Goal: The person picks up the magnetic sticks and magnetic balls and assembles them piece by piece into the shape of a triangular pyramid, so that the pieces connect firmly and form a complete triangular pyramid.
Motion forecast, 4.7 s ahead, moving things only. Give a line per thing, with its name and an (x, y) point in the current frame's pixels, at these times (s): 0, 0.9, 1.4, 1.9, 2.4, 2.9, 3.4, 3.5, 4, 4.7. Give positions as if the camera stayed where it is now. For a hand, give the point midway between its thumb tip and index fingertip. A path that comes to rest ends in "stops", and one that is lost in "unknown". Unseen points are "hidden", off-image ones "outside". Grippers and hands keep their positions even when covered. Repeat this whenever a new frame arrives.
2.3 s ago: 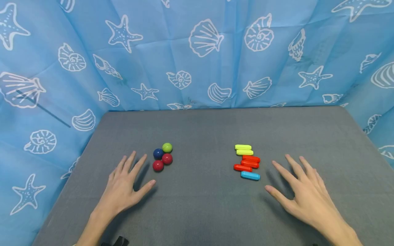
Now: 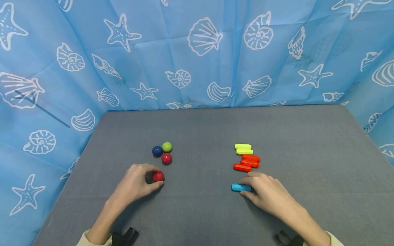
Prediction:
red magnetic ball: (159, 178) (176, 184) (182, 187) (182, 187) (179, 187) (173, 191) (165, 193) (163, 193) (159, 193) (159, 194)
light blue magnetic stick: (241, 187) (214, 182) (201, 184) (197, 184) (193, 184) (187, 185) (177, 185) (175, 184) (171, 184) (172, 185)
left hand: (165, 178) (184, 186) (189, 190) (190, 189) (191, 190) (187, 191) (179, 191) (178, 191) (173, 191) (173, 192)
right hand: (243, 191) (217, 186) (204, 186) (200, 187) (195, 186) (189, 187) (182, 173) (181, 166) (172, 157) (168, 158)

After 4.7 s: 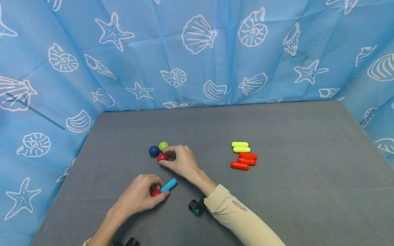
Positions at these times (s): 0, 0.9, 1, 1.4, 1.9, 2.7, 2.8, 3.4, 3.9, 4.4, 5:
red magnetic ball: (156, 194) (156, 195) (156, 194) (156, 194) (159, 193) (161, 193) (161, 193) (162, 194) (167, 202) stops
light blue magnetic stick: (169, 185) (168, 186) (168, 185) (169, 185) (171, 184) (174, 185) (174, 185) (175, 185) (177, 185) (176, 189) (175, 189)
red magnetic ball: (163, 158) (174, 161) (176, 162) (184, 166) (189, 169) (186, 174) (186, 176) (186, 176) (186, 175) (186, 176) (182, 173)
left hand: (170, 192) (170, 193) (170, 193) (170, 193) (173, 192) (176, 191) (176, 192) (176, 192) (182, 186) (193, 175) (191, 175)
right hand: (165, 157) (175, 162) (178, 163) (186, 166) (190, 171) (188, 176) (188, 177) (188, 178) (188, 176) (208, 170) (237, 165)

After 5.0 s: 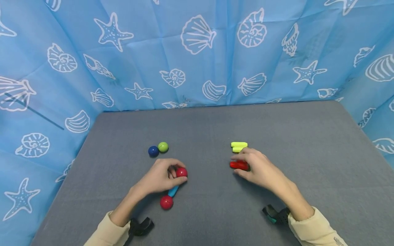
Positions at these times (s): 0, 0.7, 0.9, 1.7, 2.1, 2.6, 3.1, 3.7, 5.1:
red magnetic ball: (167, 202) (189, 216) (192, 214) (207, 202) (209, 201) (210, 207) (210, 208) (211, 207) (214, 201)
light blue magnetic stick: (174, 189) (184, 199) (186, 198) (193, 194) (195, 194) (197, 197) (197, 197) (198, 197) (199, 194)
red magnetic ball: (182, 173) (179, 182) (180, 183) (180, 187) (181, 186) (185, 187) stops
red magnetic stick: (239, 165) (238, 166) (237, 167) (234, 169) (227, 171) (212, 173) (201, 176) (196, 181) (197, 180)
left hand: (190, 175) (188, 184) (188, 187) (189, 191) (191, 189) (193, 191) stops
right hand: (237, 166) (240, 170) (239, 170) (234, 172) (228, 172) (213, 175) (202, 180) (197, 184) (211, 168)

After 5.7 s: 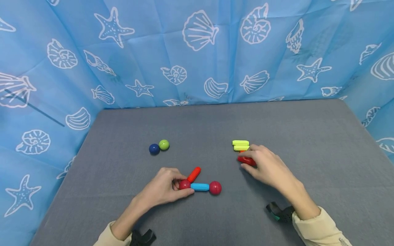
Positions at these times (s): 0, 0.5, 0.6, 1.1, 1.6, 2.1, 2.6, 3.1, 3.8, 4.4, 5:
red magnetic ball: (215, 188) (215, 188) (215, 188) (215, 188) (215, 188) (215, 188) (215, 188) (216, 192) (216, 192) (210, 192) (193, 195)
light blue magnetic stick: (200, 187) (200, 186) (200, 186) (200, 187) (200, 187) (200, 187) (200, 187) (200, 189) (201, 190) (195, 190) (177, 193)
red magnetic ball: (185, 185) (185, 185) (185, 185) (185, 185) (185, 185) (185, 185) (185, 185) (185, 187) (185, 187) (179, 188) (163, 191)
red magnetic stick: (194, 175) (194, 175) (194, 175) (194, 174) (194, 175) (194, 175) (194, 175) (194, 176) (194, 177) (188, 177) (172, 180)
red magnetic stick: (246, 161) (245, 164) (245, 164) (245, 166) (237, 166) (215, 166) (206, 170) (208, 173) (207, 175) (202, 179) (187, 181)
left hand: (195, 188) (194, 188) (194, 188) (194, 188) (194, 188) (195, 188) (195, 188) (195, 190) (195, 191) (189, 191) (174, 194)
right hand: (245, 163) (244, 165) (244, 166) (243, 168) (237, 168) (216, 168) (208, 171) (208, 175) (208, 176) (205, 172) (187, 151)

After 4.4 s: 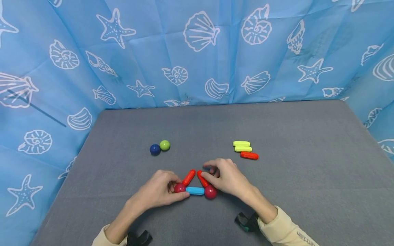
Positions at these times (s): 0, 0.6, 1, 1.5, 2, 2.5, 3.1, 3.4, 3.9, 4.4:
red magnetic ball: (211, 193) (193, 195) (187, 199) (187, 199) (187, 199) (187, 199) (188, 198) (189, 198) (197, 197) (204, 198)
light blue magnetic stick: (195, 191) (178, 194) (172, 196) (172, 196) (172, 197) (172, 197) (172, 196) (174, 196) (182, 195) (189, 195)
red magnetic ball: (180, 189) (163, 192) (157, 194) (157, 194) (157, 194) (157, 194) (158, 194) (159, 193) (166, 192) (173, 191)
red magnetic stick: (189, 178) (173, 181) (167, 183) (167, 183) (168, 182) (168, 182) (168, 183) (169, 182) (176, 181) (184, 181)
red magnetic stick: (203, 179) (187, 182) (182, 184) (182, 184) (181, 185) (181, 185) (182, 184) (184, 184) (190, 183) (197, 183)
green magnetic ball: (165, 146) (165, 146) (165, 146) (165, 146) (165, 145) (168, 144) (174, 148) (179, 148) (190, 155) (197, 158)
left hand: (190, 191) (174, 195) (168, 197) (168, 197) (168, 196) (168, 196) (169, 197) (170, 197) (178, 196) (185, 191)
right hand: (206, 172) (188, 152) (175, 143) (166, 146) (167, 149) (172, 145) (175, 150) (180, 150) (192, 157) (198, 159)

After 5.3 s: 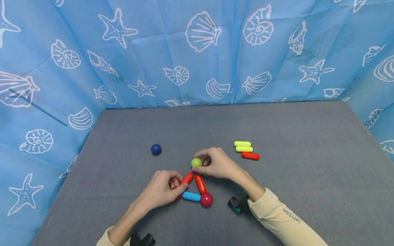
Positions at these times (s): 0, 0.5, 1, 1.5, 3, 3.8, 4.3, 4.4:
red magnetic ball: (207, 200) (207, 195) (207, 194) (206, 194) (207, 192) (209, 187) stops
light blue magnetic stick: (191, 196) (192, 194) (191, 193) (191, 192) (192, 191) (194, 187) stops
red magnetic stick: (201, 184) (201, 182) (200, 182) (198, 178) (198, 178) (201, 174) stops
right hand: (197, 165) (196, 167) (195, 166) (198, 181) (203, 174) (246, 155) (251, 160) (250, 161)

